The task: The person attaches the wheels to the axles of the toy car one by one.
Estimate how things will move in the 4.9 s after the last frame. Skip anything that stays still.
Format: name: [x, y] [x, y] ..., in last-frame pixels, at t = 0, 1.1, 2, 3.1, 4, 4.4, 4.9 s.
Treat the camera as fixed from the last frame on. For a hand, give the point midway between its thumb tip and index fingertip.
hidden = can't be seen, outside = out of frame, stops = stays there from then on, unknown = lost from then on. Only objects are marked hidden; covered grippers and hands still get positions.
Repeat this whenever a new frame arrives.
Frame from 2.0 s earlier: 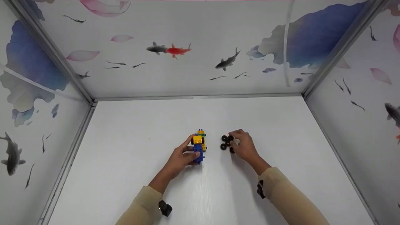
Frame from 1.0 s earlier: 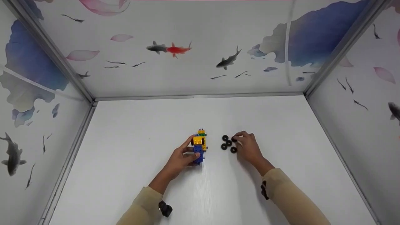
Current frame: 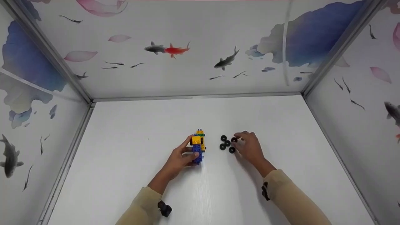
black toy wheel: [234, 139] [224, 142] [211, 148] [207, 152] [206, 153] stops
right hand: [235, 140] [224, 143] [211, 151] [208, 153] [208, 152] [208, 153] [208, 156]

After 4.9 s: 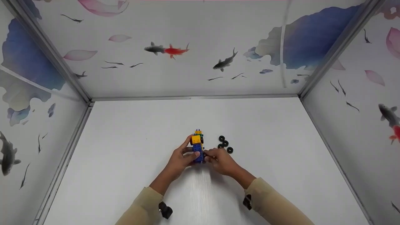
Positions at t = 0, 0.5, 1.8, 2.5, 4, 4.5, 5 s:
blue toy car with yellow front: [197, 149] [197, 150] [195, 151] [187, 145] [173, 143] stops
black toy wheel: [204, 156] [204, 157] [202, 158] [194, 153] [179, 150] hidden hidden
left hand: [198, 143] [198, 144] [200, 150] [193, 144] [182, 140] [195, 139] [204, 140]
right hand: [206, 156] [205, 158] [203, 160] [203, 157] [210, 157] [216, 154] [219, 154]

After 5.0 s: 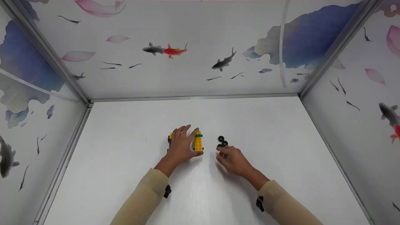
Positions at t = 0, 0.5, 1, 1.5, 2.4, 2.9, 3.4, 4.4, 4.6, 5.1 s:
black toy wheel: hidden hidden hidden hidden [229, 150] [231, 151] [232, 148] [224, 144] [221, 143] [214, 141]
left hand: [204, 140] [208, 142] [207, 143] [208, 143] [205, 136] [203, 137] [198, 134] [200, 139] stops
right hand: [219, 154] [220, 153] [221, 153] [223, 152] [231, 152] [231, 153] [231, 148] [223, 144] [221, 144] [215, 141]

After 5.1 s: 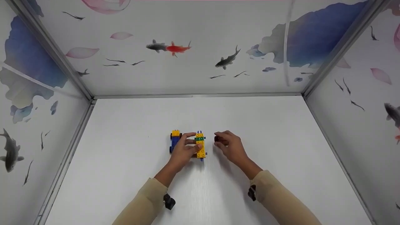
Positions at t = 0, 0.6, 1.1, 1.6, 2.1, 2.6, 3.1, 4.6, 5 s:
black toy wheel: [217, 139] [210, 138] [208, 138] stops

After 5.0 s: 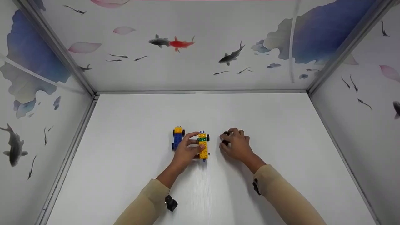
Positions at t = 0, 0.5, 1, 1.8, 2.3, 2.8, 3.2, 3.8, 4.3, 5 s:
black toy wheel: [226, 133] [227, 132] [225, 134] [222, 136] [218, 141] [215, 144] [213, 145] [212, 148] stops
right hand: [223, 141] [224, 139] [226, 139] [224, 136] [219, 142] [218, 145] [215, 147] [215, 148] [214, 149] [211, 148]

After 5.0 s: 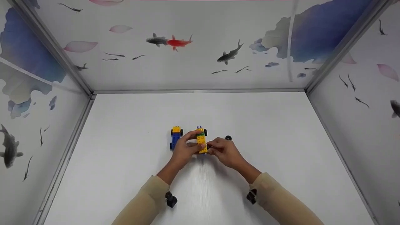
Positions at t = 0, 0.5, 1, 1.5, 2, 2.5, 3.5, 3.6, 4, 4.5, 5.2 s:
black toy wheel: [206, 132] [207, 132] [207, 131] [207, 131] [205, 131] [198, 130] hidden hidden hidden hidden hidden
black toy wheel: [208, 148] [209, 148] [208, 147] [209, 147] [209, 146] [212, 136] [203, 135] [202, 136] [200, 137] [197, 136] [195, 136]
left hand: [206, 138] [208, 138] [206, 134] [202, 131] [202, 126] [197, 129] [209, 141] [211, 141] [212, 142] [209, 141] [206, 139]
right hand: [210, 147] [211, 148] [208, 143] [207, 142] [207, 143] [216, 135] [214, 127] [213, 127] [215, 125] [224, 129] [231, 139]

